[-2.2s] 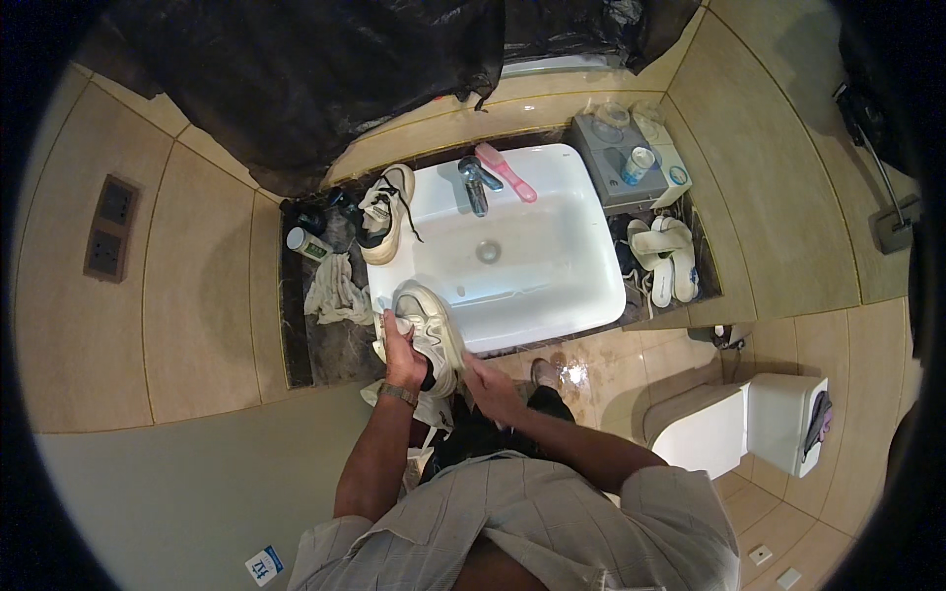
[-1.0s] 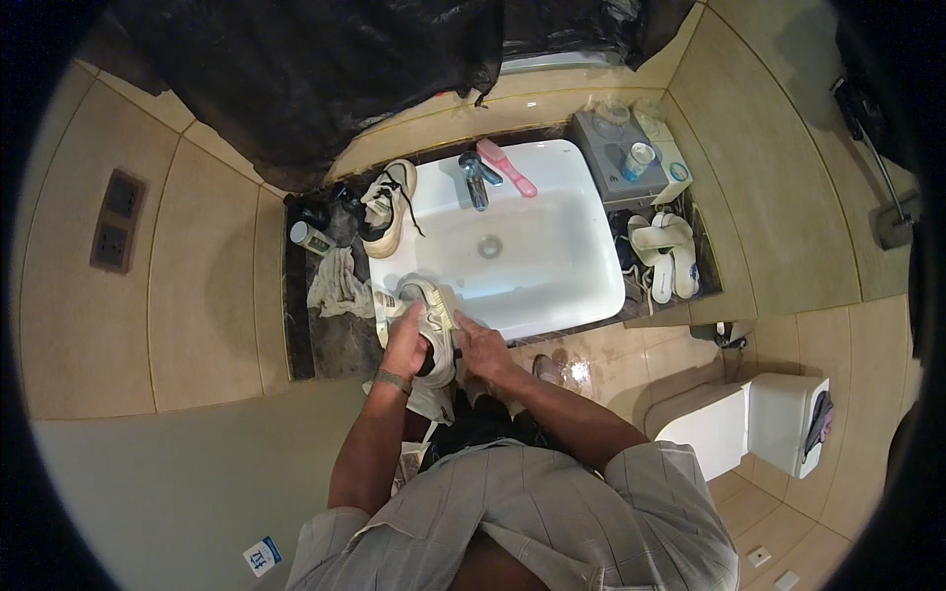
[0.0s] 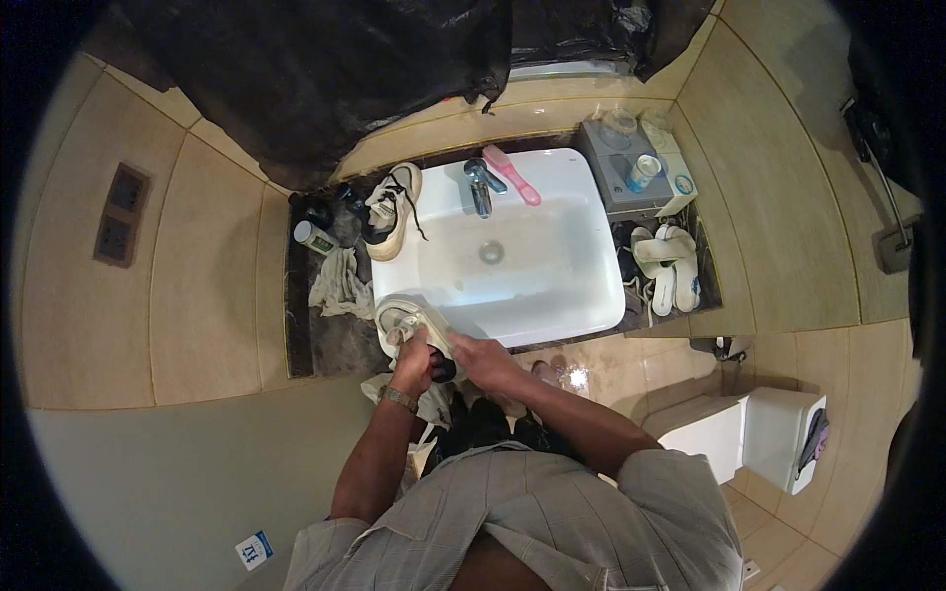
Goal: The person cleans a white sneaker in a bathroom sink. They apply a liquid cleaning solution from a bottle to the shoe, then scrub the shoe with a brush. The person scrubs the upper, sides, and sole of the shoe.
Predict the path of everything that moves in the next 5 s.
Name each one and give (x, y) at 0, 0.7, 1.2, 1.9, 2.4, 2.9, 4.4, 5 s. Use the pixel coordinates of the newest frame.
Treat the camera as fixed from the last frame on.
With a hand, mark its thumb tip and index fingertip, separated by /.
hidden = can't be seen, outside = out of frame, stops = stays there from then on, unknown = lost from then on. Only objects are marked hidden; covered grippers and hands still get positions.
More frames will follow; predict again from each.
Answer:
cream scrubbing brush: (439, 331) (456, 351) (461, 353) (458, 347) (457, 346) (450, 336) (423, 319) (449, 324)
left hand: (421, 323)/(433, 335) (405, 317)/(434, 322) (397, 311)/(435, 318) (413, 313)/(438, 323) (427, 327)/(437, 336) (423, 325)/(438, 328) (411, 323)/(435, 323) (414, 323)/(428, 324)
right hand: (458, 354)/(453, 333) (473, 374)/(463, 353) (477, 374)/(468, 350) (478, 369)/(469, 346) (475, 365)/(465, 342) (470, 357)/(459, 333) (444, 343)/(436, 326) (468, 350)/(466, 333)

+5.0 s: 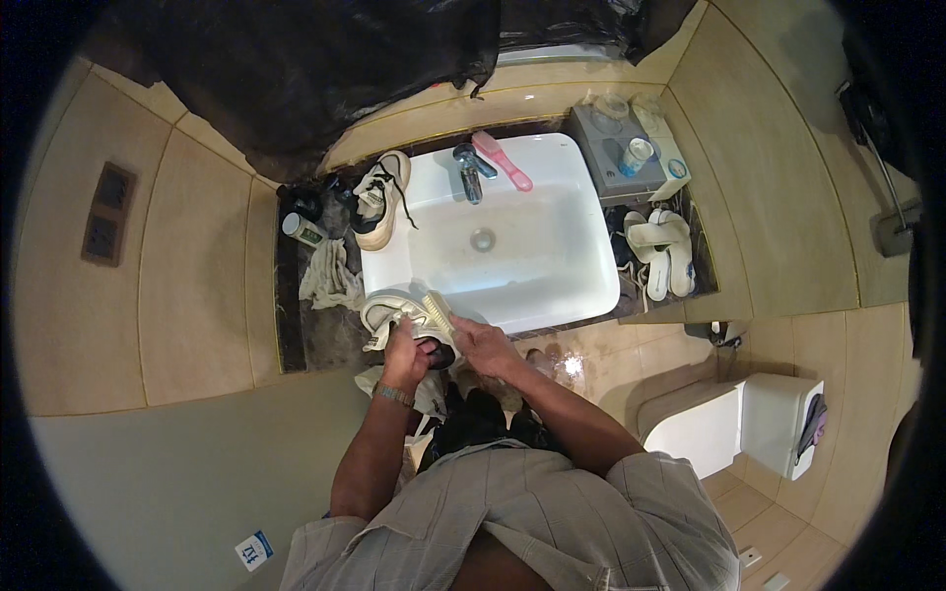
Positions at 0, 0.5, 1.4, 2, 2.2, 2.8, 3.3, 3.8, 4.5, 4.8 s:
white sneaker with grey toe panel: (412, 324) (418, 325) (416, 341) stops
cream scrubbing brush: (440, 315) (458, 319) (483, 344) (464, 306) (488, 351) (469, 322) (455, 329) (448, 314) (460, 310) (444, 307)
left hand: (405, 315)/(420, 315) (413, 313)/(423, 318) (442, 313)/(445, 329) (442, 312)/(445, 330) (441, 312)/(446, 329) (435, 312)/(441, 334) (436, 324)/(447, 328) (436, 323)/(447, 322) (448, 330)/(441, 337) (452, 337)/(444, 340)
right hand: (461, 340)/(458, 323) (472, 348)/(470, 324) (497, 369)/(493, 344) (479, 333)/(477, 312) (504, 370)/(498, 347) (483, 352)/(480, 324) (472, 356)/(467, 332) (467, 335)/(462, 314) (486, 323)/(476, 312) (472, 320)/(458, 311)

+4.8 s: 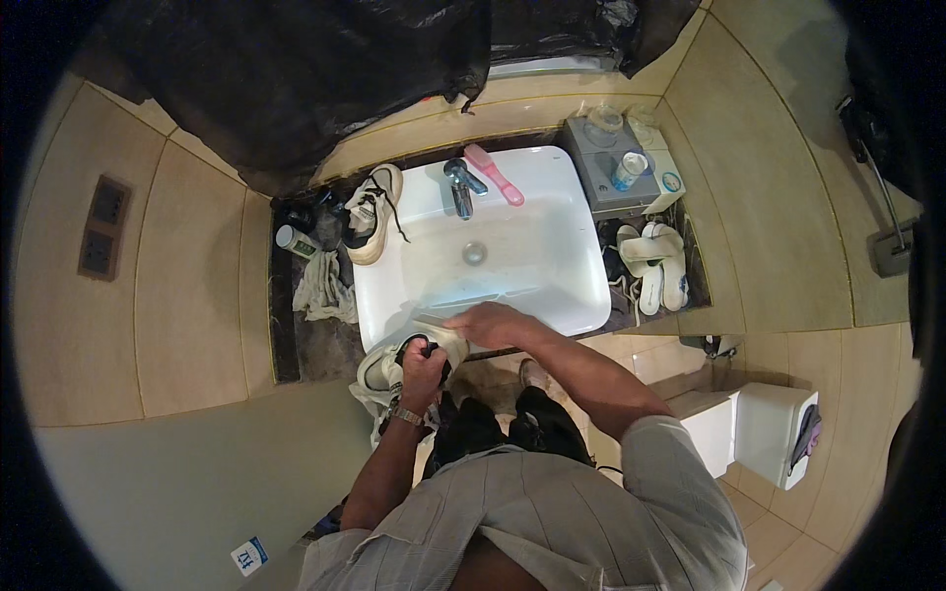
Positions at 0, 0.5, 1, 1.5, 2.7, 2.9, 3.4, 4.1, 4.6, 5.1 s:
white sneaker with grey toe panel: (409, 358) (411, 357) (409, 361) (423, 358) (431, 362) (429, 364) (419, 365) (407, 367) (418, 370) (420, 370)
cream scrubbing brush: (435, 321) (436, 322) (453, 328) (445, 313) (442, 331) (439, 334) (424, 330) (406, 317) (422, 310) (427, 349)
left hand: (443, 350)/(434, 354) (442, 347)/(435, 354) (440, 335)/(441, 343) (441, 332)/(428, 341) (416, 321)/(420, 329) (413, 319)/(419, 321) (397, 319)/(409, 318) (383, 320)/(395, 319) (396, 318)/(420, 329) (404, 327)/(413, 328)
right hand: (461, 334)/(448, 325) (463, 334)/(447, 322) (473, 349)/(466, 328) (462, 334)/(457, 314) (455, 352)/(456, 335) (449, 355)/(450, 335) (442, 357)/(438, 332) (428, 349)/(422, 321) (437, 333)/(433, 310) (444, 371)/(440, 350)

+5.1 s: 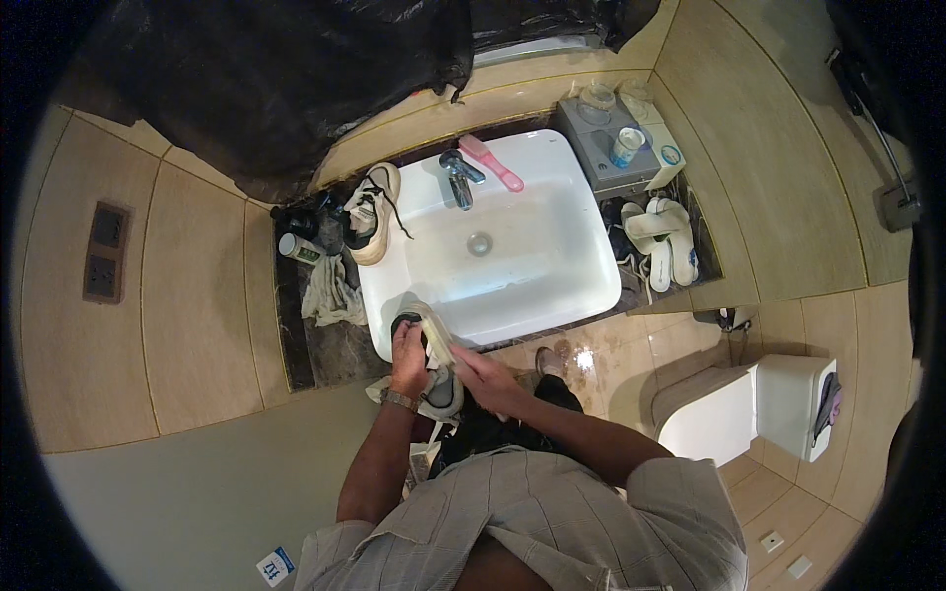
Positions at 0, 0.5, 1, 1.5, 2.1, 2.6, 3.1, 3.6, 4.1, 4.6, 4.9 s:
white sneaker with grey toe panel: (433, 365) (430, 358) (428, 362) (432, 359) (431, 353) (425, 347) (432, 361) (432, 369) (433, 373) (434, 362) (431, 361)
cream scrubbing brush: (439, 343) (434, 350) (426, 340) (433, 345) (443, 322) (440, 328) (432, 334) (420, 336) (418, 340) (441, 349) (450, 346)
left hand: (414, 322)/(423, 323) (403, 327)/(406, 318) (397, 318)/(415, 313) (395, 316)/(412, 307) (406, 315)/(414, 308) (417, 343)/(416, 339) (421, 343)/(421, 332) (404, 333)/(424, 326) (388, 328)/(416, 317) (407, 332)/(416, 330) (392, 328)/(411, 324)
right hand: (458, 364)/(453, 343) (448, 370)/(443, 349) (443, 361)/(438, 342) (452, 367)/(442, 343) (452, 354)/(459, 316) (453, 363)/(457, 324) (447, 351)/(449, 329) (436, 353)/(436, 337) (438, 362)/(435, 346) (470, 373)/(456, 346) (478, 373)/(466, 345)

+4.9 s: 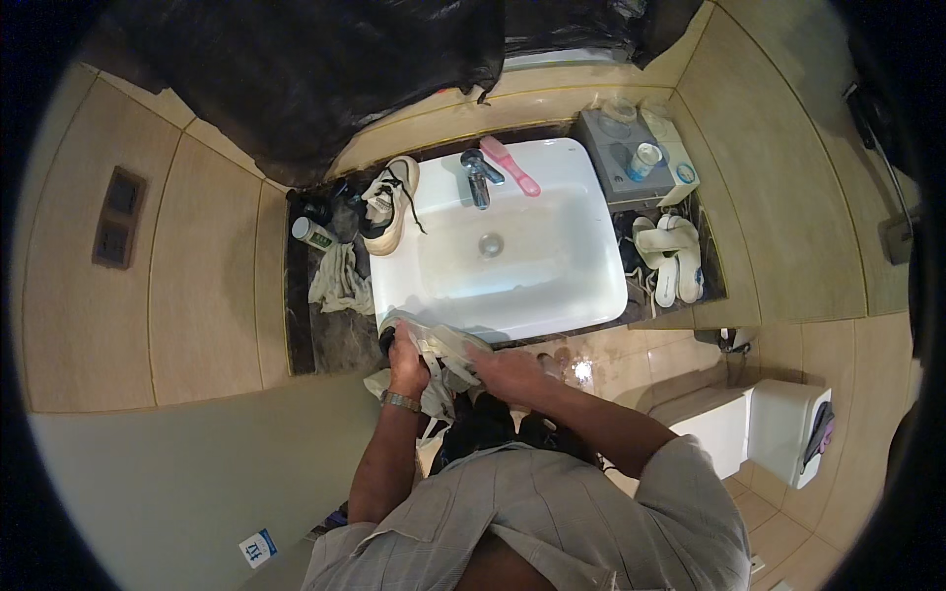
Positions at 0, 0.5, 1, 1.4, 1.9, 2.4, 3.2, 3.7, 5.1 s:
white sneaker with grey toe panel: (433, 356) (436, 359) (433, 368) (430, 367) (441, 348) (449, 336) (461, 330) (461, 337) (441, 337)
cream scrubbing brush: (454, 343) (457, 341) (454, 352) (409, 336) (465, 344) (477, 336) (475, 312) (464, 320) (459, 315)
left hand: (398, 320)/(416, 317) (393, 322)/(416, 322) (391, 334)/(409, 332) (386, 332)/(412, 328) (395, 313)/(427, 312) (403, 306)/(429, 315) (438, 291)/(451, 317) (442, 296)/(448, 311) (452, 315)/(462, 325)
right hand: (479, 372)/(470, 343) (484, 366)/(474, 343) (472, 372)/(467, 357) (433, 344)/(426, 331) (487, 358)/(475, 336) (500, 353)/(492, 329) (498, 340)/(493, 314) (488, 349)/(486, 323) (480, 347)/(477, 315)

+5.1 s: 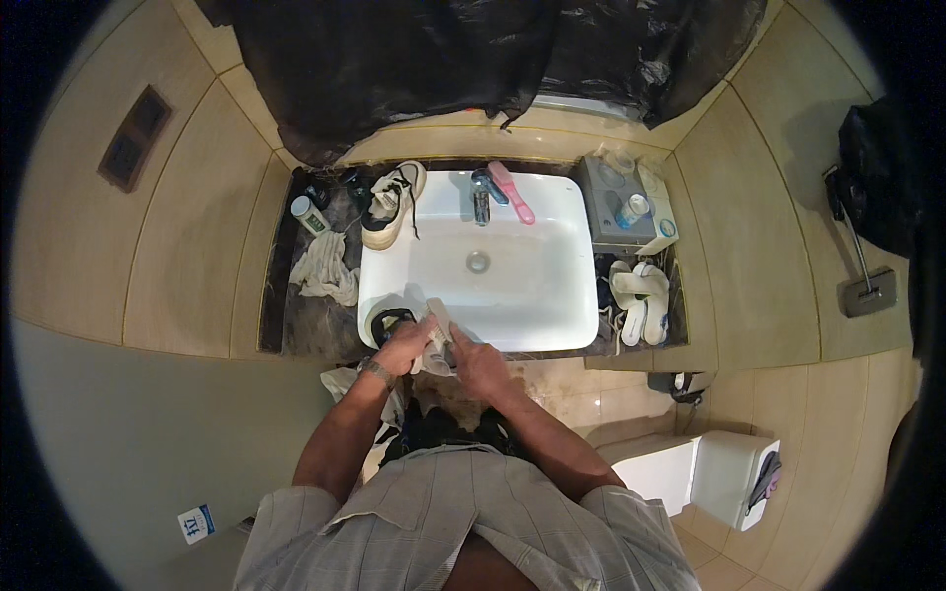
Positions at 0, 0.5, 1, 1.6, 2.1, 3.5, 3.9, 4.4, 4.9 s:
white sneaker with grey toe panel: (418, 338) (423, 336) (425, 333) (423, 336) (423, 338) (430, 328) (433, 326) (431, 324) (425, 324)
cream scrubbing brush: (440, 319) (432, 318) (439, 321) (441, 333) (451, 327) (467, 326) (479, 323) (472, 328) (476, 302)
left hand: (433, 318)/(439, 330) (413, 308)/(431, 318) (413, 309)/(433, 313) (409, 308)/(428, 312) (415, 304)/(433, 310) (418, 297)/(434, 299) (424, 298)/(434, 299) (425, 291)/(438, 293) (429, 308)/(437, 308)
right hand: (456, 353)/(457, 323) (444, 354)/(444, 326) (456, 359)/(454, 328) (460, 365)/(460, 335) (470, 359)/(467, 332) (469, 359)/(477, 335) (470, 354)/(482, 332) (465, 358)/(478, 335) (480, 331)/(486, 311)

